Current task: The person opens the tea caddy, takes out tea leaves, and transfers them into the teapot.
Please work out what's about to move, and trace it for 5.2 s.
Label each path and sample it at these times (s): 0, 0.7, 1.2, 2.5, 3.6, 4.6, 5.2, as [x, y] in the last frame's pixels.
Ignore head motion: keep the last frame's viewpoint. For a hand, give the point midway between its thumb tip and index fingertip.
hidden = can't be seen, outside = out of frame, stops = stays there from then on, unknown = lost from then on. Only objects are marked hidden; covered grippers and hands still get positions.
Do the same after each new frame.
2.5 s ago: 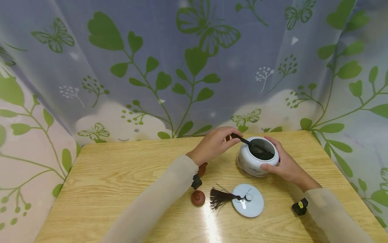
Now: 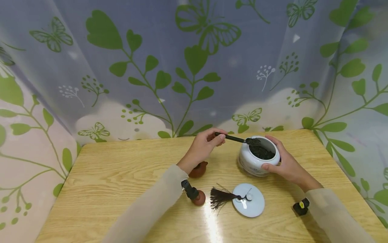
black tea scoop: [239, 140] [211, 139] [193, 145] [178, 158] [180, 158] stops
left hand: [224, 135] [199, 136] [182, 141] [169, 152] [174, 153] [175, 152] [177, 154]

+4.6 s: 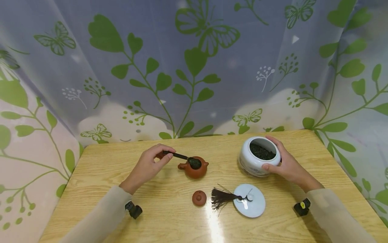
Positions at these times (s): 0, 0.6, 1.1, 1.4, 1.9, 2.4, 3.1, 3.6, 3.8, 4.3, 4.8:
black tea scoop: [181, 157] [182, 157] [180, 156] [177, 156] [173, 158] [160, 157] [143, 159] [141, 161] [140, 162] [141, 164] [142, 166]
left hand: [176, 152] [177, 155] [175, 154] [171, 151] [165, 155] [151, 156] [135, 158] [135, 163] [136, 165] [136, 170] [137, 173]

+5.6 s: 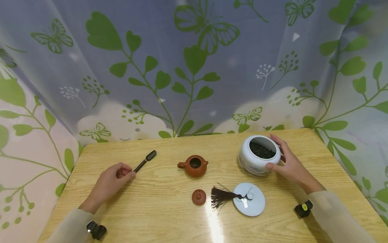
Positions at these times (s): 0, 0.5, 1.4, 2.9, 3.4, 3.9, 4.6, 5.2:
small brown clay teapot lid: [199, 196] [199, 196] [199, 196] [199, 196] [200, 197] [199, 197] [199, 191] [188, 165]
left hand: [137, 169] [139, 165] [160, 162] [199, 186] [202, 192] [201, 193] [200, 188] [194, 166]
right hand: [264, 148] [269, 143] [232, 149] [204, 159] stops

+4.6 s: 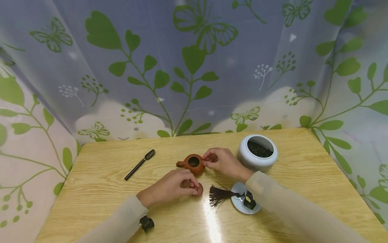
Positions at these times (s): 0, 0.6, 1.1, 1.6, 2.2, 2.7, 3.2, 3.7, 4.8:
small brown clay teapot lid: [197, 190] [187, 164] [193, 161] stops
left hand: [199, 187] [192, 165] [195, 159] [196, 159] [196, 159] [194, 159] [200, 162] [214, 169] [245, 189]
right hand: [202, 160] [202, 160] [202, 160] [202, 160] [202, 160] [205, 156] [217, 157] [240, 154] [263, 143]

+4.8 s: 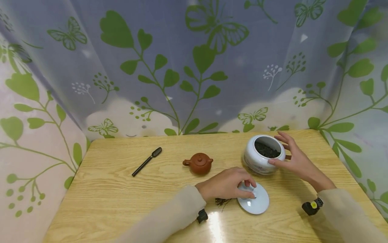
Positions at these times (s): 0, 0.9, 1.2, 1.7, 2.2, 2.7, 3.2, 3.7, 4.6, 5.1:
white tea caddy lid with tassel: [253, 198] [253, 197] [254, 193] [252, 174] [254, 160] [262, 145] [268, 144] stops
left hand: [252, 189] [252, 193] [252, 188] [249, 170] [251, 157] [259, 143] [267, 141] [268, 141] stops

